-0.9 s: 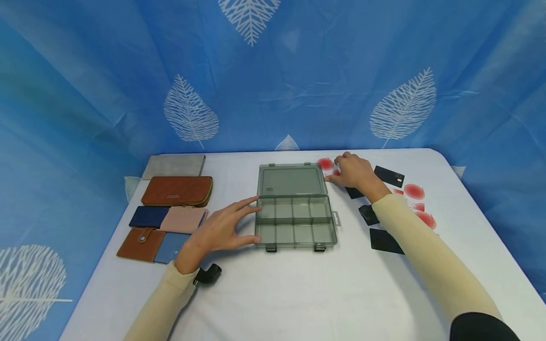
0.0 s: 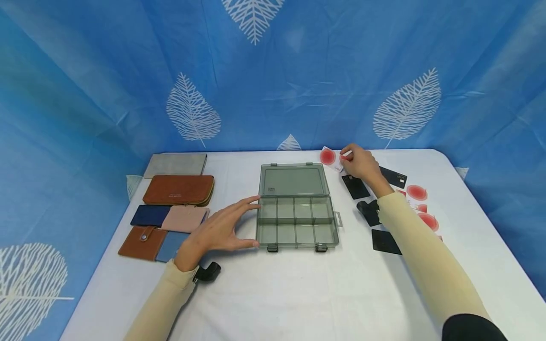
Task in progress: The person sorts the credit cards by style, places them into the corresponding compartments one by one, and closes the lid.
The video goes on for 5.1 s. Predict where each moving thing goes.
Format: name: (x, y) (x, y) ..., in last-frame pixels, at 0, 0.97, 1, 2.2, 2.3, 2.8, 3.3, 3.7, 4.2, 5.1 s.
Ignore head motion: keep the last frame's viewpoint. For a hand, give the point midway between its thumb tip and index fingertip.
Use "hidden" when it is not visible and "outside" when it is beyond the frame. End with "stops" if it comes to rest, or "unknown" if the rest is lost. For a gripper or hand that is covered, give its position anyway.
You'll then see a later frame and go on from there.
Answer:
red and white card: (333, 159) (294, 194) (292, 196) (276, 212) stops
right hand: (345, 156) (305, 189) (304, 191) (286, 209) (286, 209) (287, 209) (317, 190) (342, 183) (358, 185) (359, 190)

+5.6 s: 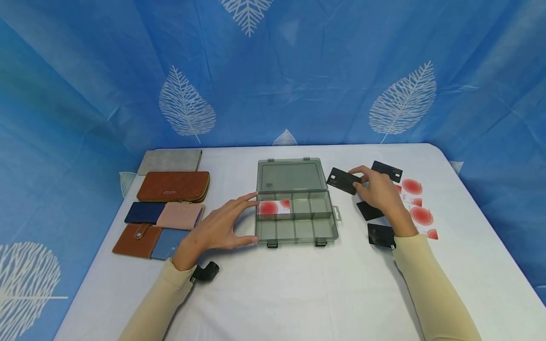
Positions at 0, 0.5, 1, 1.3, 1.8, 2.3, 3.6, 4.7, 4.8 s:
black credit card: (344, 181) (332, 173) (298, 196) (284, 210) (275, 228) stops
right hand: (355, 178) (344, 171) (308, 193) (293, 207) (284, 224) (284, 230) (295, 222) (368, 202) (371, 204)

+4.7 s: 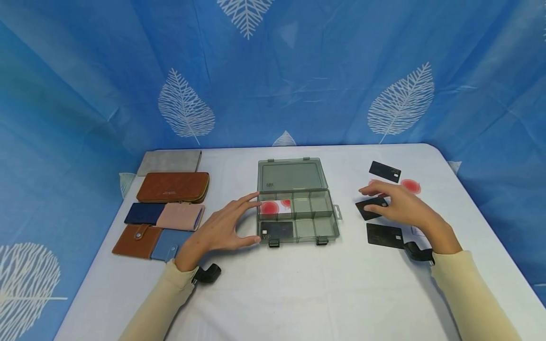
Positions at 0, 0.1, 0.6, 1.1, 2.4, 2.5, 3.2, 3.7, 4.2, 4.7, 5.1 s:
black credit card: (371, 207) (372, 208) (376, 209) (376, 206) (319, 206) (314, 208) (285, 227) (278, 230) stops
right hand: (366, 203) (370, 205) (384, 208) (381, 207) (328, 199) (322, 201) (293, 221) (288, 227) (287, 227) (287, 227) (314, 217)

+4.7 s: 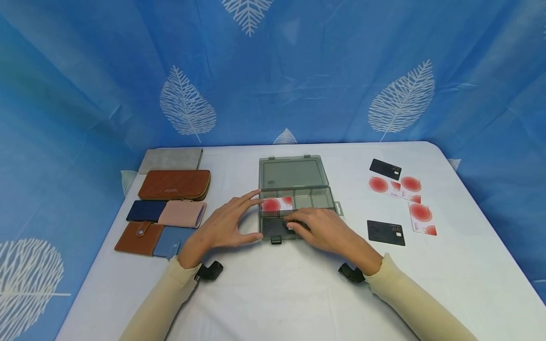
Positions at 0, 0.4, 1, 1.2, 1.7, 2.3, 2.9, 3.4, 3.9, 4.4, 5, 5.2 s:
black credit card: (386, 233) (386, 233) (386, 233) (386, 233) (389, 232) (389, 234) (379, 220) (337, 214) (297, 225) (283, 226) (278, 226) (277, 226)
right hand: (288, 224) (315, 214) (360, 217) (372, 222) (392, 234) (393, 236) (387, 217) (347, 209) (305, 219) (291, 222) (285, 225) (286, 224)

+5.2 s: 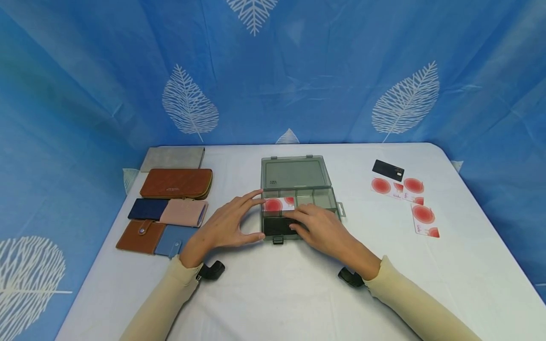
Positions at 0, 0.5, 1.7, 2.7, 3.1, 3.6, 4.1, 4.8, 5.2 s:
black credit card: (388, 170) (388, 170) hidden (387, 170) (388, 171) (386, 171) (378, 167) (319, 189) (292, 218)
right hand: (288, 224) (291, 226) (361, 172) (402, 175) (402, 174) (399, 174) (389, 163) (329, 184) (299, 211)

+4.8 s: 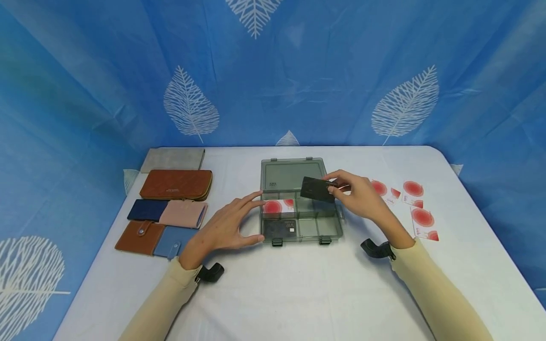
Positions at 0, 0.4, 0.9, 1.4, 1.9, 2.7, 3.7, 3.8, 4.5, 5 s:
black credit card: (318, 190) (291, 220) (280, 230) stops
right hand: (329, 186) (299, 212) (291, 227) (290, 226) (292, 227) (340, 185) (387, 191) (388, 191) (389, 192) (392, 187)

